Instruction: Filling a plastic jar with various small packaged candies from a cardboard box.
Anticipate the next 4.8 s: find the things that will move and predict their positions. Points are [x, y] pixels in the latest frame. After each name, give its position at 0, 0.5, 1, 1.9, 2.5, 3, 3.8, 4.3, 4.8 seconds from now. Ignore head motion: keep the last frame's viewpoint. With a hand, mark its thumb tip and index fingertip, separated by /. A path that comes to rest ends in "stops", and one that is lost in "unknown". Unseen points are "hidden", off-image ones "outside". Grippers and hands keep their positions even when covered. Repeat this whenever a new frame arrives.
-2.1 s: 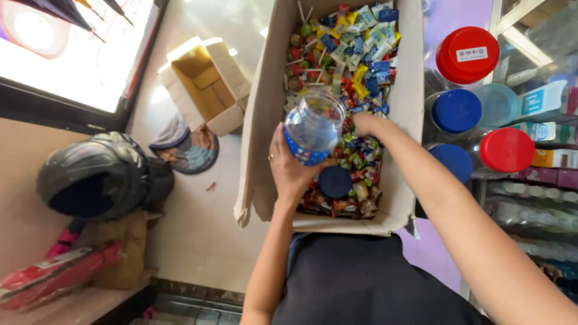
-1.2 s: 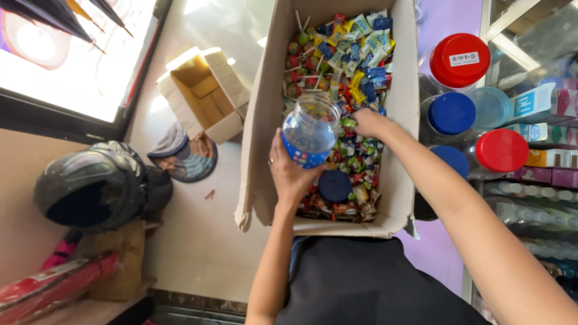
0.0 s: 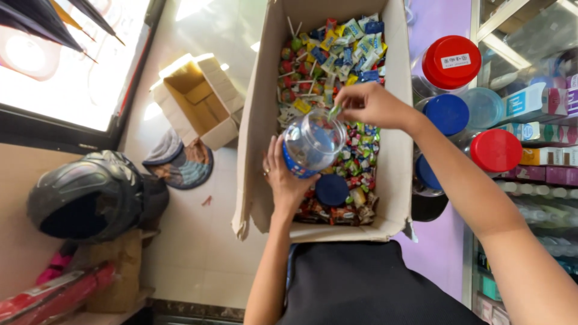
clear plastic jar with blue label: [312, 144] [310, 141] [304, 144] [295, 140] [303, 139] [293, 137] [291, 139] [289, 138] [312, 140]
left hand: [318, 175]/[280, 137] [314, 169]/[276, 137] [313, 165]/[269, 142] [311, 164]/[258, 142] [314, 164]/[267, 138] [312, 160]/[256, 139] [309, 160]/[253, 141] [308, 160]/[253, 141] [317, 166]/[276, 137]
right hand: [341, 118]/[338, 110] [347, 98]/[350, 96] [330, 152]/[325, 145] [333, 119]/[336, 117] [318, 124]/[318, 109] [319, 100]/[319, 98] [327, 104]/[324, 102] [329, 106]/[334, 104] [341, 89]/[344, 93]

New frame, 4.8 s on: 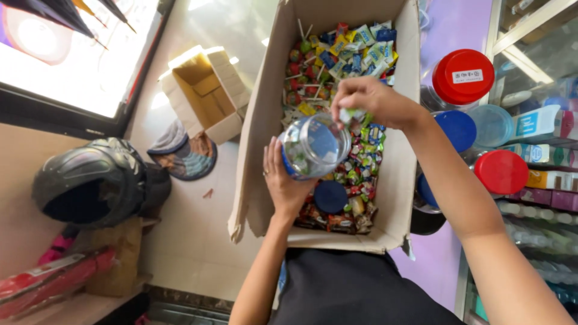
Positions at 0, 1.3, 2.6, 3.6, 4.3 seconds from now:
clear plastic jar with blue label: [314, 146] [296, 143] [297, 143] [305, 150] [303, 148]
left hand: [317, 172]/[278, 142] [311, 165]/[257, 144] [313, 167]/[259, 143] [316, 174]/[270, 144] [313, 174]/[264, 146]
right hand: [347, 98]/[349, 102] [351, 135]/[349, 134] [360, 140]/[357, 135] [317, 150]/[306, 131] [354, 162]/[351, 147]

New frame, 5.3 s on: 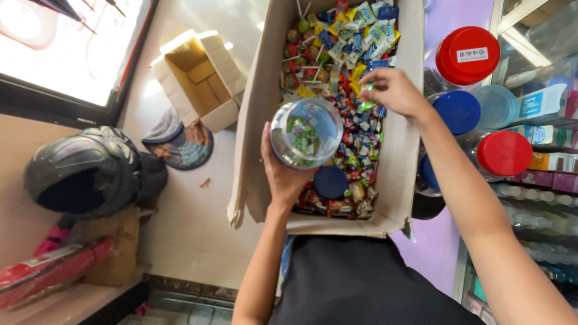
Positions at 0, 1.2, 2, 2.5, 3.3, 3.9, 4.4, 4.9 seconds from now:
left hand: [321, 161]/[265, 128] [321, 161]/[269, 127] [318, 162]/[271, 128] [318, 163]/[270, 128] [322, 164]/[275, 127] stops
right hand: [361, 94]/[359, 86] [372, 116]/[367, 107] [384, 133]/[381, 130] [371, 137]/[367, 135] [360, 102]/[361, 95] [358, 97]/[351, 93] [371, 121]/[369, 119] [368, 119]/[366, 117]

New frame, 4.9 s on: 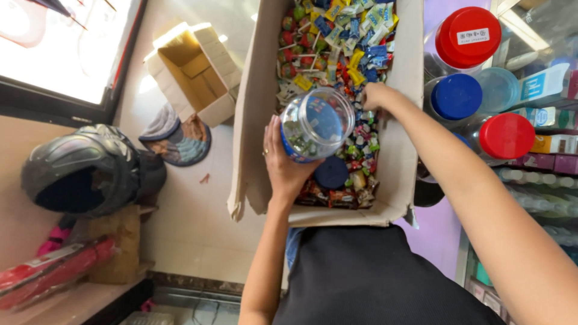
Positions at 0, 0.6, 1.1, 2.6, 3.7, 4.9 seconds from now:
right hand: [367, 108]/[365, 106] [369, 107]/[372, 107] [354, 112]/[354, 115] [346, 62]/[347, 66] [362, 104]/[366, 101] [366, 115]/[366, 106]

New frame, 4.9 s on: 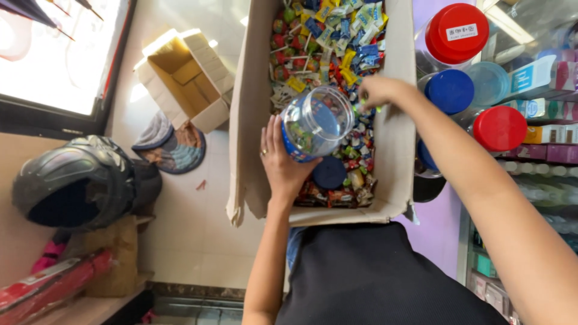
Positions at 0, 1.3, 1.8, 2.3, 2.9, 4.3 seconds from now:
right hand: [362, 112]/[362, 103] [346, 124]/[345, 124] [346, 144]/[324, 128] [349, 137]/[333, 132] [351, 135]/[344, 130] [339, 136]/[328, 126]

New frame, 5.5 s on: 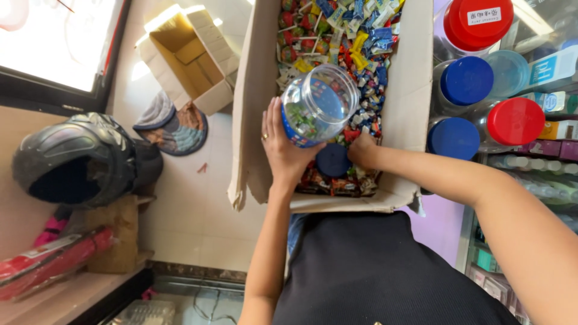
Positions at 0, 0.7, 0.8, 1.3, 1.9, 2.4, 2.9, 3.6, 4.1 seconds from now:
green wrapped candy: hidden hidden [367, 86] [339, 101] hidden hidden hidden hidden hidden
left hand: [323, 142]/[277, 100] [323, 144]/[278, 100] [323, 144]/[279, 100] [328, 147]/[289, 99] [323, 139]/[274, 98] stops
right hand: [362, 157]/[361, 157] [361, 107]/[367, 111] [373, 79]/[374, 90] [349, 102]/[353, 94] [376, 111]/[371, 113] [353, 132]/[344, 130] [363, 129]/[357, 122] [345, 133]/[333, 125] [352, 95]/[355, 103]

